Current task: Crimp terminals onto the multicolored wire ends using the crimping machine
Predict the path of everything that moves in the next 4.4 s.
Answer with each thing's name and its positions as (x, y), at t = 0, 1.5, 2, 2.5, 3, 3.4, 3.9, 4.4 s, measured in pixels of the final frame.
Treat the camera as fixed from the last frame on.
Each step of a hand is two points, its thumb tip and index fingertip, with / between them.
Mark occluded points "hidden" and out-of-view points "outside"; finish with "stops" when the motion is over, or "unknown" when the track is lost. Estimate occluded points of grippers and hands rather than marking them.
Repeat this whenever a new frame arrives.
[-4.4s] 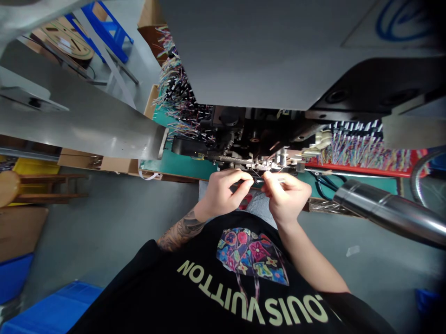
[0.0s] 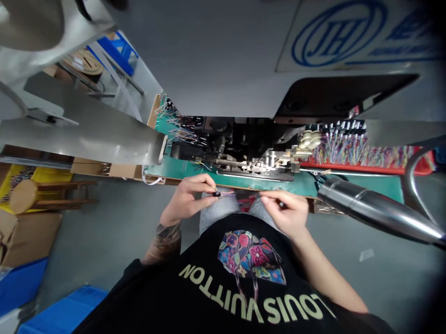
short black cable with multicolored wire ends: (219, 194) (254, 180) (252, 184) (252, 180) (250, 180) (250, 185) (251, 179) (250, 186)
left hand: (217, 196)/(218, 197) (248, 184)/(252, 184) (249, 186)/(248, 192) (251, 183)/(249, 190) (247, 182)/(248, 186) (250, 185)/(248, 194) (248, 181)/(251, 186) (249, 186)/(246, 194)

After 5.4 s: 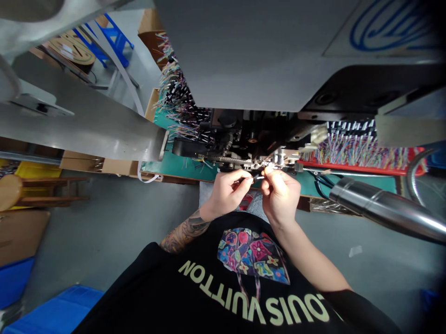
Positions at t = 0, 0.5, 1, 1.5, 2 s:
short black cable with multicolored wire ends: (255, 175) (251, 186) (255, 178) (255, 177) (256, 183)
left hand: (254, 178)/(252, 186) (252, 188)/(247, 197) (255, 180)/(254, 189) (255, 178)/(252, 187) (255, 188)/(253, 192)
right hand: (265, 167)/(261, 176) (249, 185)/(250, 186) (262, 166)/(260, 179) (262, 164)/(261, 176) (259, 174)/(258, 184)

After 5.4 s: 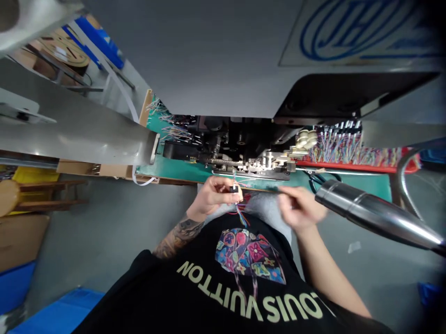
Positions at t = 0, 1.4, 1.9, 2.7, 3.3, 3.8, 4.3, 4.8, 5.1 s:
short black cable with multicolored wire ends: (237, 199) (249, 183) (247, 180) (247, 177) (246, 182) (247, 177) (246, 184) (247, 178) (247, 177)
left hand: (239, 199)/(231, 197) (246, 186)/(248, 189) (245, 185)/(243, 191) (243, 182)/(245, 185) (242, 185)/(243, 190) (241, 181)/(244, 184) (242, 186)/(241, 193) (242, 183)/(243, 188) (241, 181)/(243, 186)
right hand: (276, 189)/(280, 186) (254, 172)/(253, 192) (249, 167)/(255, 193) (256, 166)/(254, 184) (248, 176)/(247, 182) (252, 167)/(252, 183) (247, 178)/(247, 184) (255, 168)/(258, 190) (254, 166)/(257, 188)

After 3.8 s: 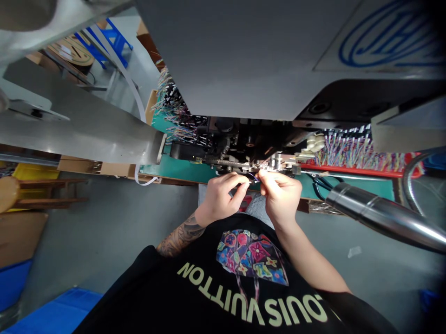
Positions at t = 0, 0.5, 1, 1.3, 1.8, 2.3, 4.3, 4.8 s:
left hand: (247, 182)/(249, 186) (248, 188)/(247, 195) (248, 184)/(248, 190) (247, 182)/(249, 188) (247, 186)/(248, 191) (250, 181)/(252, 185) (194, 152)/(192, 144) (187, 170)/(186, 169)
right hand: (259, 169)/(257, 185) (253, 180)/(252, 185) (261, 170)/(264, 192) (260, 168)/(262, 190) (251, 181)/(257, 187) (262, 169)/(266, 189) unknown

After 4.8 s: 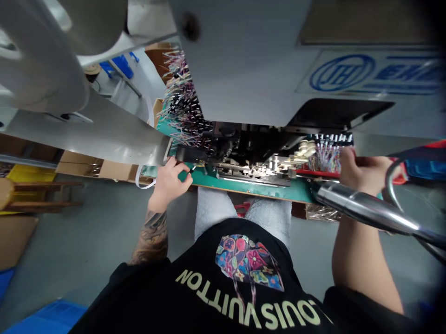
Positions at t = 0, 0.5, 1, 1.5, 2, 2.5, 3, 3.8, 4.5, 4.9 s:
short black cable with multicolored wire ends: (192, 170) (229, 205) (248, 198) (252, 197) (253, 183) (252, 185) (253, 181) (252, 181) (252, 185) (251, 181)
left hand: (189, 173)/(188, 172) (224, 209)/(223, 208) (245, 199)/(247, 200) (249, 196)/(249, 201) (248, 186)/(250, 189) (250, 187)/(251, 192) (251, 184)/(252, 191) (249, 183)/(249, 191) (252, 184)/(249, 193) (249, 182)/(248, 190)

